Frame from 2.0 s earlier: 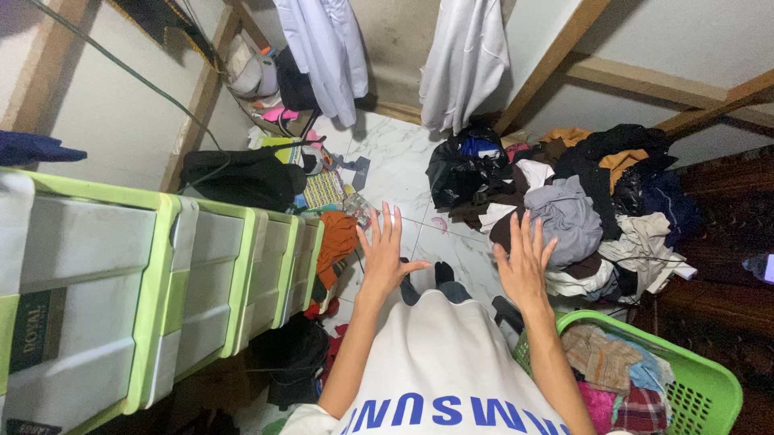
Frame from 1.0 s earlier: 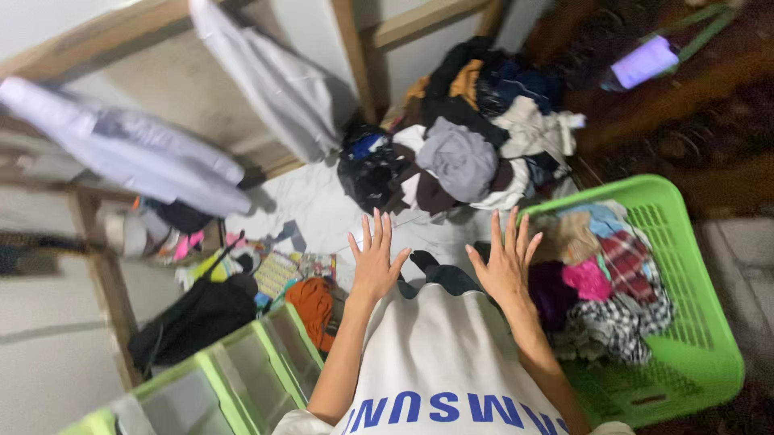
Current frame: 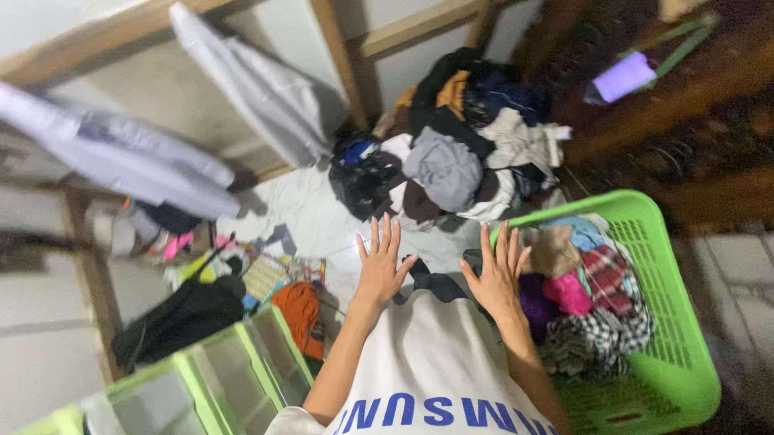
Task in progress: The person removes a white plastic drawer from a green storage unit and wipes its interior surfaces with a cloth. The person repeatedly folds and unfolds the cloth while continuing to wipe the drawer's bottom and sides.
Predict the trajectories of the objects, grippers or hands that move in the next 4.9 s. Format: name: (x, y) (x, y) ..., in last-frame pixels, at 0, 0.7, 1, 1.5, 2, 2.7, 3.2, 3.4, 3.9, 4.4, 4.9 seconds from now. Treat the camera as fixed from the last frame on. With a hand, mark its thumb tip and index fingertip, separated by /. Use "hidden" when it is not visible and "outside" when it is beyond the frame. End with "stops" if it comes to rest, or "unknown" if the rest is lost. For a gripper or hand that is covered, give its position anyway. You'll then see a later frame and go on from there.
pale blue-white plastic drawer: (226, 385) (226, 385) (226, 385) (226, 385) outside outside outside outside outside outside outside
left hand: (416, 256)/(395, 220) (347, 373)/(308, 393) outside outside outside outside outside outside outside outside outside
right hand: (461, 261)/(486, 225) (351, 293)/(321, 262) (320, 346)/(282, 327) outside outside outside outside outside outside outside outside

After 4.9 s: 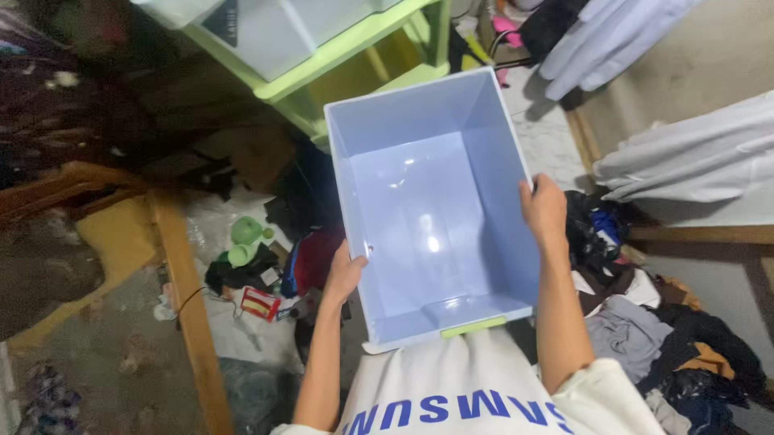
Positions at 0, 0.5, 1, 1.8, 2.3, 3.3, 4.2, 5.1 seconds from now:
pale blue-white plastic drawer: (432, 211) (531, 246) (622, 351) outside outside outside outside outside
left hand: (365, 258)/(368, 241) (443, 231)/(455, 216) (568, 290)/(592, 283) outside outside outside outside outside
right hand: (523, 183)/(534, 185) (618, 307)/(626, 313) outside outside outside outside outside outside

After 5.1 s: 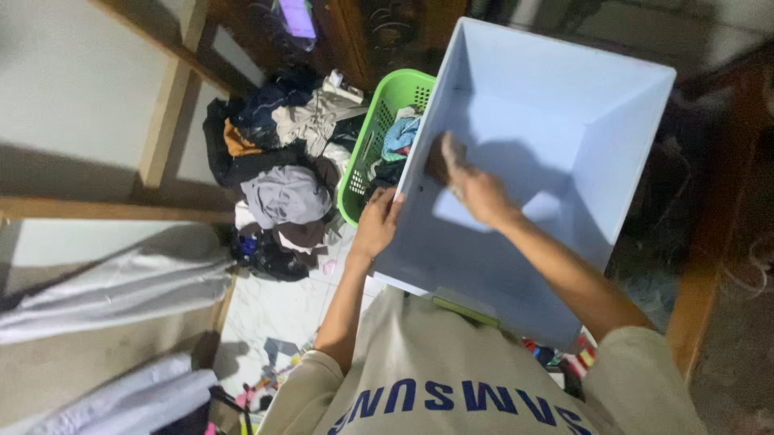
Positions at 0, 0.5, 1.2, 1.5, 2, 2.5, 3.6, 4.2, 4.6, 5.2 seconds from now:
beige cloth with orange stripes: (450, 162) (479, 133) (489, 133) (455, 204) (468, 142) (472, 161) (453, 200) (489, 154) (470, 176) (450, 206)
left hand: (401, 195)/(402, 190) (407, 196)/(408, 188) (409, 203)/(408, 190) (408, 215)/(409, 167) (424, 218)/(413, 171) (424, 217)/(413, 171) (421, 217)/(410, 171) (420, 217)/(410, 172) (415, 216)/(410, 172) (411, 212)/(407, 169)
right hand: (453, 181)/(456, 170) (464, 182)/(461, 159) (469, 169)/(470, 139) (454, 242)/(445, 215) (443, 187)/(453, 149) (456, 209)/(464, 177) (454, 237)/(442, 211) (472, 195)/(469, 167) (459, 218)/(462, 191) (450, 237)/(449, 214)

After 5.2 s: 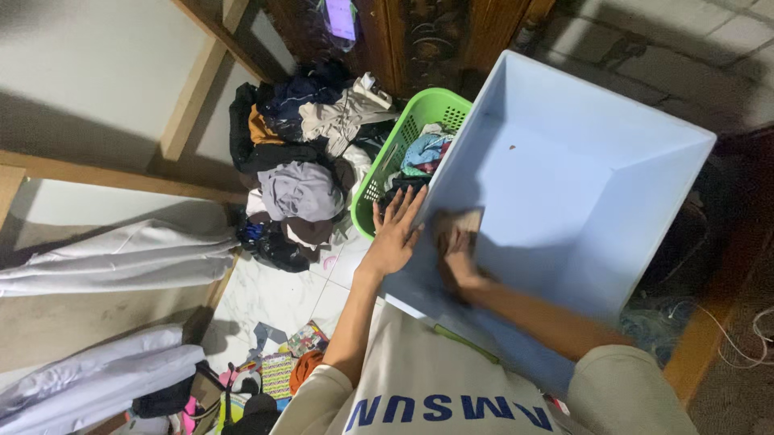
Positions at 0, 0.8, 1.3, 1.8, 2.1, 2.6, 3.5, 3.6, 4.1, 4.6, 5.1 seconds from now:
beige cloth with orange stripes: (458, 226) (459, 205) (519, 185) (478, 275) (492, 271) (462, 261) (491, 278) (504, 278) (497, 249) (508, 239) (497, 249)
left hand: (421, 230)/(424, 189) (421, 228)/(423, 189) (423, 226)/(428, 187) (464, 233)/(469, 214) (464, 247)/(468, 245) (458, 256)/(458, 243) (446, 273)/(447, 252) (440, 263)/(434, 256) (427, 238)/(426, 229) (454, 262)/(456, 248) (443, 228)/(438, 231)
right hand: (453, 256)/(456, 233) (453, 248)/(456, 213) (492, 217)/(502, 185) (500, 276)/(487, 253) (522, 265)/(516, 240) (477, 246)/(479, 238) (525, 281)/(525, 264) (548, 270)/(543, 260) (558, 251)/(562, 234) (562, 245)/(559, 228) (565, 257)/(572, 240)

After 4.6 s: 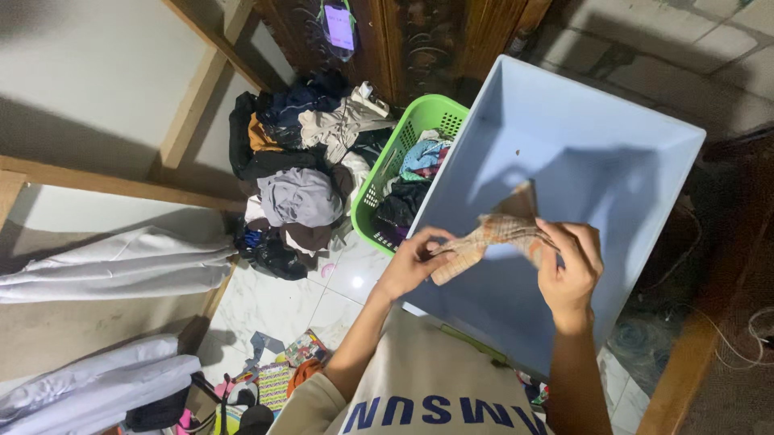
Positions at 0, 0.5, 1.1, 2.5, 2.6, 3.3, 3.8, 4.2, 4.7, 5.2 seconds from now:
beige cloth with orange stripes: (498, 233) (488, 243) (507, 248) (522, 253) (506, 225) (345, 256) (269, 344) (254, 376) (250, 310) (285, 337)
left hand: (449, 259)/(450, 246) (436, 225)/(431, 229) (420, 218)/(416, 209) (356, 210)/(355, 208) (330, 194)/(328, 195) (224, 294)/(231, 291) (205, 387)/(211, 389) outside/(155, 429) (251, 340)/(250, 328) (266, 340)/(269, 331)
right hand: (549, 235)/(545, 218) (553, 246)/(557, 228) (626, 279)/(614, 263) (729, 252)/(701, 247) (700, 232)/(677, 228) (470, 257)/(468, 242) (293, 271)/(288, 269) (303, 284)/(299, 282) (281, 327)/(274, 312) (303, 306)/(287, 306)

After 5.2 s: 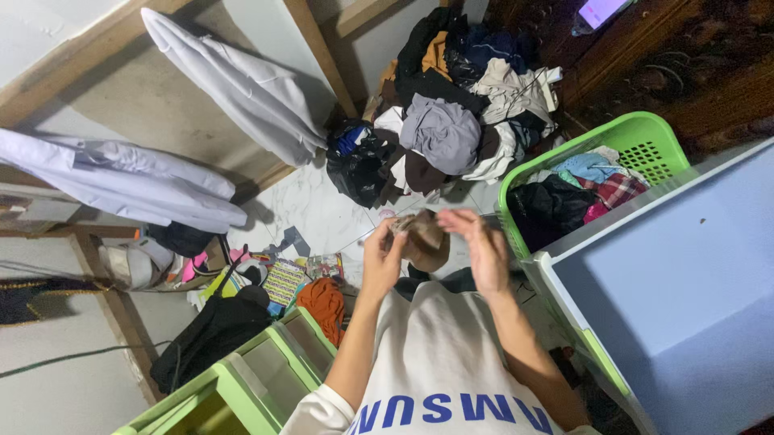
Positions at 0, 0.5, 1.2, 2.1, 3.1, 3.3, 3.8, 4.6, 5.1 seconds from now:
beige cloth with orange stripes: (423, 239) (425, 253) (403, 220) (446, 239) (460, 203) (450, 212) (461, 196) (711, 238) outside
left hand: (406, 231)/(410, 225) (416, 224)/(417, 229) (393, 220)/(398, 221) (436, 216)/(436, 215) (405, 186)/(406, 182) (408, 180)/(410, 178) (404, 178)/(406, 173) (582, 212)/(616, 198) (730, 230)/(764, 224)
right hand: (480, 224)/(447, 215) (449, 252)/(451, 245) (454, 245)/(453, 223) (475, 245)/(480, 242) (516, 234)/(500, 218) (518, 230)/(498, 219) (513, 240)/(517, 220) (766, 361)/(751, 331) outside

